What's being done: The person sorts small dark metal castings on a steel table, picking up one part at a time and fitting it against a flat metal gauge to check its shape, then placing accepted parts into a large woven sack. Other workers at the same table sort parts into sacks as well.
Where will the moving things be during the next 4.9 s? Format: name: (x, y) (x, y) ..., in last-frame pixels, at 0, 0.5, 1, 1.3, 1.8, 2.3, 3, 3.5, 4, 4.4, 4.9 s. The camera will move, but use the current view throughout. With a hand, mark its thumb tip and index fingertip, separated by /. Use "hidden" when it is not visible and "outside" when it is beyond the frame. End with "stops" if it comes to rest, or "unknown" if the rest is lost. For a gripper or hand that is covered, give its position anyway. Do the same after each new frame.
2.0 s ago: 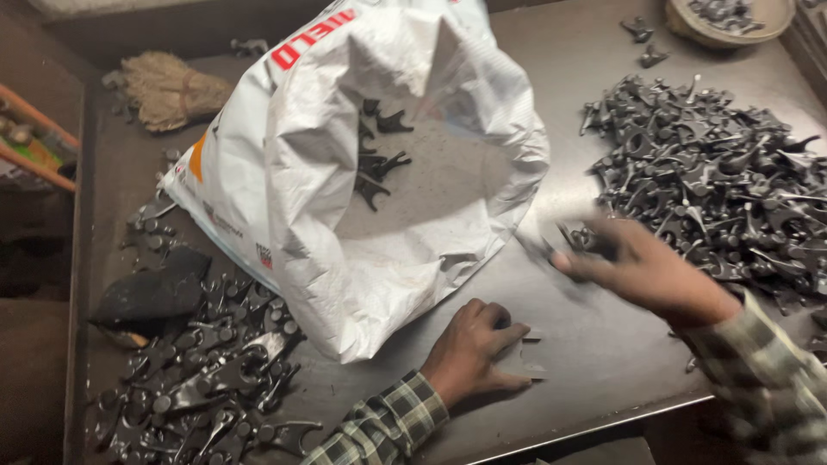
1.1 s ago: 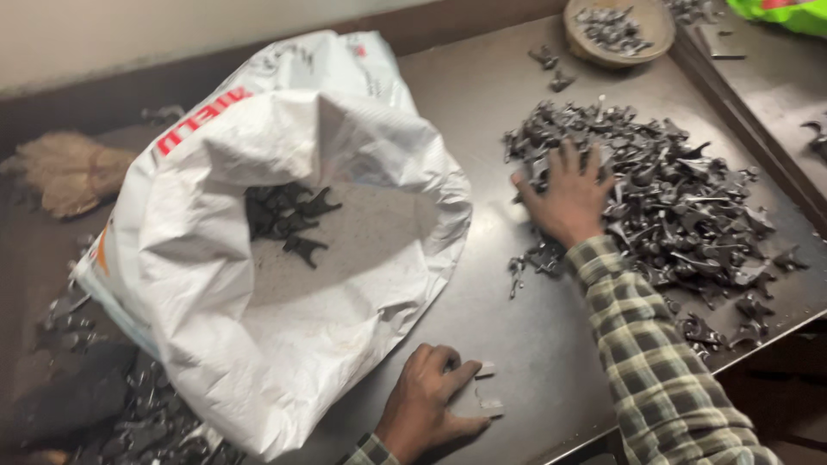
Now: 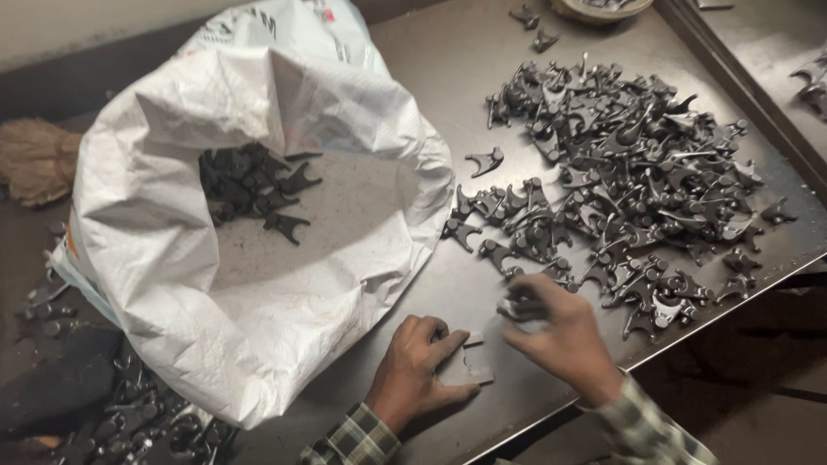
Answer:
dark forked metal casting: (521, 305) (521, 349) (496, 355) hidden hidden hidden hidden hidden hidden hidden hidden
dark forked metal casting: hidden (553, 285) (553, 285) (552, 285) (514, 357) (537, 351) hidden hidden hidden hidden hidden
dark forked metal casting: hidden (516, 287) (516, 287) (516, 287) (516, 287) (516, 287) (527, 339) (507, 358) (509, 356) hidden hidden
dark forked metal casting: hidden hidden hidden hidden (551, 274) (551, 274) (551, 274) (551, 274) (551, 274) (551, 274) (519, 347)
right hand: (506, 323)/(511, 290) (530, 363)/(525, 334) (511, 364)/(503, 342) (563, 309)/(568, 277) (521, 372)/(518, 344) (537, 370)/(530, 340) (540, 345)/(521, 328) (518, 367)/(508, 339) (527, 365)/(514, 336) (577, 295)/(574, 271) (533, 360)/(528, 334)

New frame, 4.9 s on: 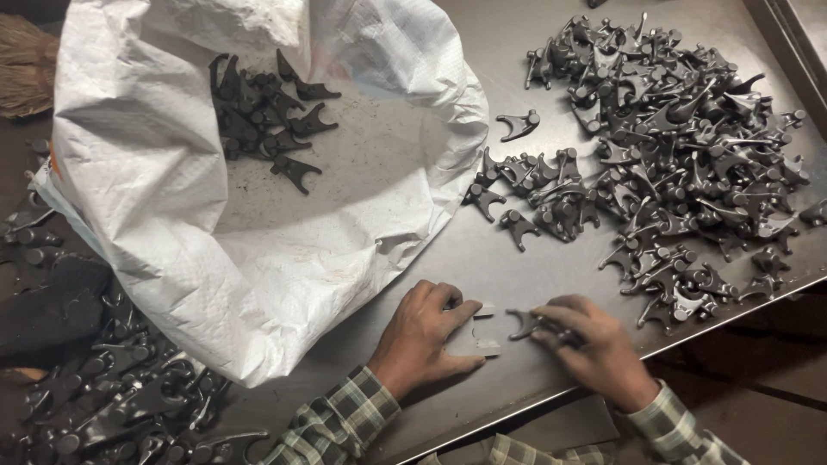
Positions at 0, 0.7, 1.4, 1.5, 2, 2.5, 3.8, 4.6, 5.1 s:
dark forked metal casting: (530, 324) (550, 283) hidden hidden hidden hidden hidden hidden hidden
dark forked metal casting: (485, 200) (485, 200) (479, 191) (479, 191) (476, 209) (521, 312) hidden hidden hidden
dark forked metal casting: (518, 227) (518, 227) (518, 227) (518, 227) (518, 227) (518, 227) (539, 286) (513, 325) hidden
right hand: (540, 338)/(538, 311) (549, 293)/(544, 275) (478, 205)/(487, 174) (483, 206)/(485, 182) (475, 222)/(469, 185) (536, 325)/(534, 294) (544, 288)/(546, 269) (526, 339)/(524, 310) (652, 271)/(618, 238)

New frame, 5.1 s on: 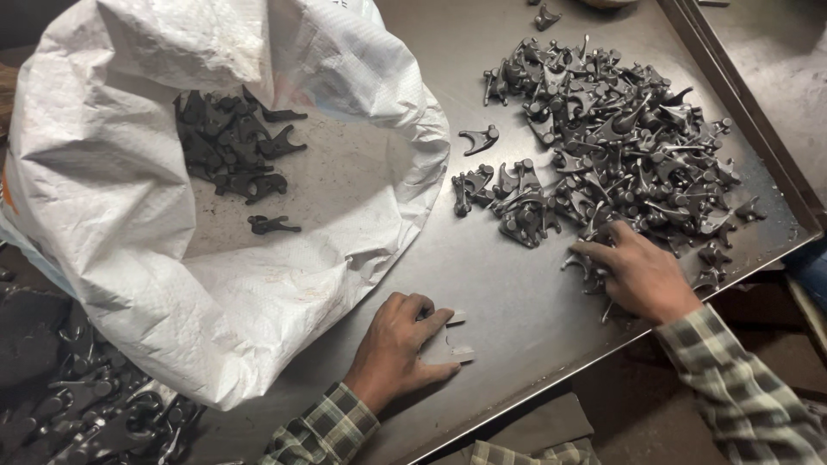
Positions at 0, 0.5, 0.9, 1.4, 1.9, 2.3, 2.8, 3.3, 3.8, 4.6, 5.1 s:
dark forked metal casting: (585, 262) (534, 321) (474, 335) hidden hidden hidden hidden hidden hidden hidden hidden
dark forked metal casting: hidden hidden hidden hidden (614, 285) (521, 332) (483, 333) (525, 326) hidden hidden hidden
dark forked metal casting: (479, 139) (479, 139) (479, 139) (479, 139) (479, 139) (479, 139) (479, 139) (479, 139) (477, 138) (460, 185) (460, 185)
dark forked metal casting: hidden hidden hidden hidden hidden hidden hidden hidden hidden (495, 321) (472, 336)
right hand: (614, 273)/(581, 243) (539, 338)/(539, 309) (484, 346)/(477, 318) (656, 328)/(627, 300) (603, 283)/(637, 270) (522, 337)/(526, 315) (496, 342)/(496, 318) (518, 335)/(514, 304) (443, 151)/(458, 109) (506, 336)/(506, 303) (488, 351)/(484, 323)

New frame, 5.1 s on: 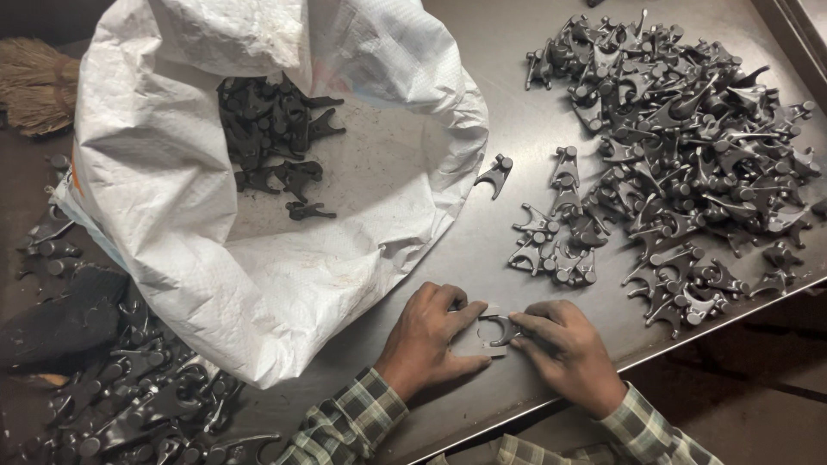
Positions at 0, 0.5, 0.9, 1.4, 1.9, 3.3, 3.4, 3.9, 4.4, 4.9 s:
dark forked metal casting: (526, 257) (526, 257) (532, 322) (514, 334) hidden hidden hidden hidden hidden hidden
dark forked metal casting: hidden hidden (566, 266) (566, 266) (567, 270) (624, 321) hidden hidden hidden hidden
dark forked metal casting: hidden hidden (583, 267) (583, 267) (583, 267) (583, 267) (583, 267) (540, 325) (503, 330) (561, 318)
right hand: (519, 345)/(516, 317) (539, 284)/(553, 254) (544, 337)/(547, 309) (530, 349)/(525, 319) (556, 294)/(573, 270) (613, 296)/(610, 295) (599, 285)/(611, 278) (544, 339)/(547, 312) (514, 340)/(511, 311) (557, 330)/(558, 301)

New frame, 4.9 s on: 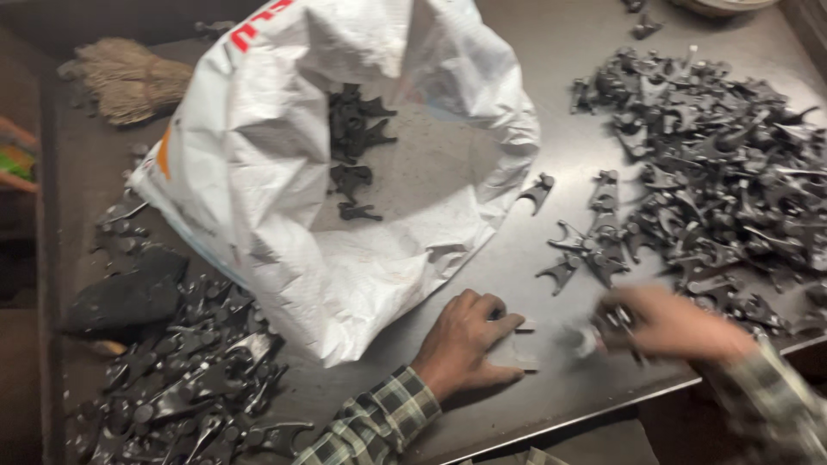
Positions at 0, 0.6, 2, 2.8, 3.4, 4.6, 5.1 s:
dark forked metal casting: (560, 271) (565, 290) hidden hidden hidden hidden hidden
dark forked metal casting: (603, 265) hidden (598, 270) (573, 340) (538, 343) hidden hidden
dark forked metal casting: (572, 240) (572, 240) (572, 240) (572, 240) (572, 240) (565, 330) (537, 339)
right hand: (587, 351)/(588, 322) (571, 299)/(565, 275) (581, 280)/(595, 260) (587, 352)/(578, 322) (553, 356)/(549, 329) (575, 350)/(576, 311) (554, 357)/(548, 330)

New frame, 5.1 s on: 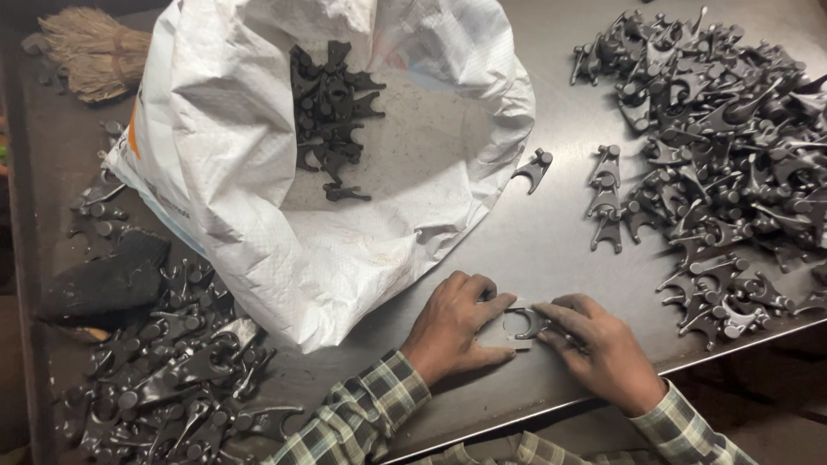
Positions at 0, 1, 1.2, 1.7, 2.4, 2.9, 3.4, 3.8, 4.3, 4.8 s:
dark forked metal casting: (534, 169) (549, 233) (570, 294) (537, 325) hidden hidden hidden hidden hidden hidden
dark forked metal casting: hidden hidden hidden hidden hidden (188, 431) (372, 395) (487, 369) (541, 317) (528, 315)
left hand: (509, 357)/(512, 300) (521, 354)/(521, 300) (520, 352)/(520, 297) (511, 355)/(515, 299) (495, 382)/(487, 314) (196, 412)/(186, 413) (354, 391)/(352, 401) (504, 381)/(488, 355) (499, 353)/(489, 290) (496, 350)/(490, 290)
right hand: (548, 339)/(543, 312) (541, 230)/(542, 208) (568, 305)/(564, 276) (557, 342)/(547, 310) (523, 282)/(532, 220) (508, 327)/(505, 291) (449, 416)/(426, 380) (536, 392)/(522, 362) (553, 332)/(548, 304) (546, 329)/(541, 306)

